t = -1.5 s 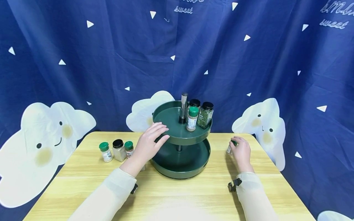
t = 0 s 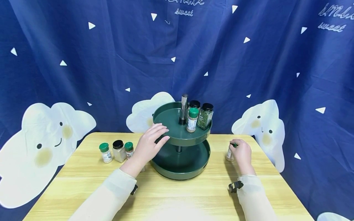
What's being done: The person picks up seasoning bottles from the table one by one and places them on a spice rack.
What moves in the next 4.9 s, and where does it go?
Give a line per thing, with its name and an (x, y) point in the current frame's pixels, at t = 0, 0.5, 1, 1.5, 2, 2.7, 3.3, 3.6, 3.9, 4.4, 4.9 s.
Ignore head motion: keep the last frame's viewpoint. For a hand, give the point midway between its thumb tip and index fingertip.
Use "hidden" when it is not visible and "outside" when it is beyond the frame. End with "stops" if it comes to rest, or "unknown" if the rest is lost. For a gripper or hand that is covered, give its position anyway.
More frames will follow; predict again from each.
green-capped tall seasoning bottle: (231, 152) (231, 151) (232, 149) (232, 149) (232, 145) (231, 141) (227, 135) (225, 131) (221, 126) (213, 121) (208, 120)
right hand: (231, 143) (231, 142) (232, 141) (232, 139) (232, 135) (232, 130) (229, 123) (227, 119) (223, 114) (217, 108) (210, 107)

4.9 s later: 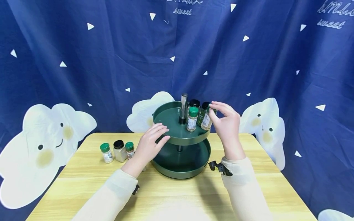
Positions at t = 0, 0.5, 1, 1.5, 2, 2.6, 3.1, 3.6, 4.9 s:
right hand: (210, 106) (206, 108) (204, 112) (203, 114) (203, 114) (204, 115) (206, 117) (208, 124) (208, 143)

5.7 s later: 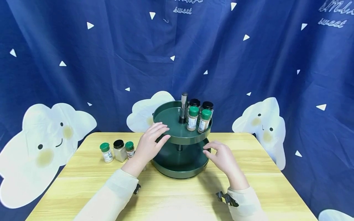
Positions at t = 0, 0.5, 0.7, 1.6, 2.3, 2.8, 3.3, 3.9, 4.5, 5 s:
left hand: (169, 133) (168, 133) (168, 133) (169, 133) (169, 133) (168, 132) (168, 131) (167, 131) (165, 131) (161, 135)
right hand: (203, 151) (198, 158) (196, 160) (193, 170) stops

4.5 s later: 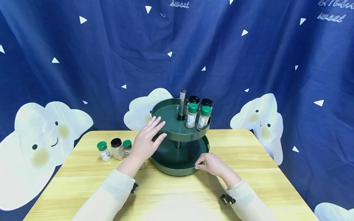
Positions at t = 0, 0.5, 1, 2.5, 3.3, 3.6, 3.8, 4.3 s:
left hand: (164, 129) (160, 133) (155, 138) (140, 153) stops

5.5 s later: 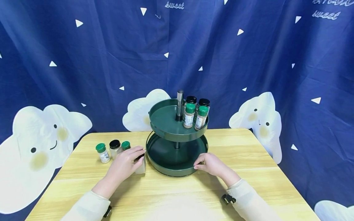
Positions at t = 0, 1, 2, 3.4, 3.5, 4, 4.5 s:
black-capped jar of beige powder: (140, 165) (150, 158) (164, 157) (179, 161) (179, 161) (182, 161) (184, 162)
left hand: (143, 155) (152, 148) (168, 149) (183, 156) (184, 156) (186, 156) (188, 158)

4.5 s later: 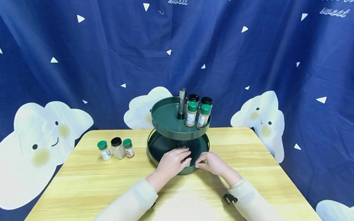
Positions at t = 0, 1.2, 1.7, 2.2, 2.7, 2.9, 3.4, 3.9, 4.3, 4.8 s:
left hand: (190, 156) (190, 158) (188, 158) (180, 156) (166, 152) (163, 151) (155, 148) (147, 145) (139, 142) (135, 141)

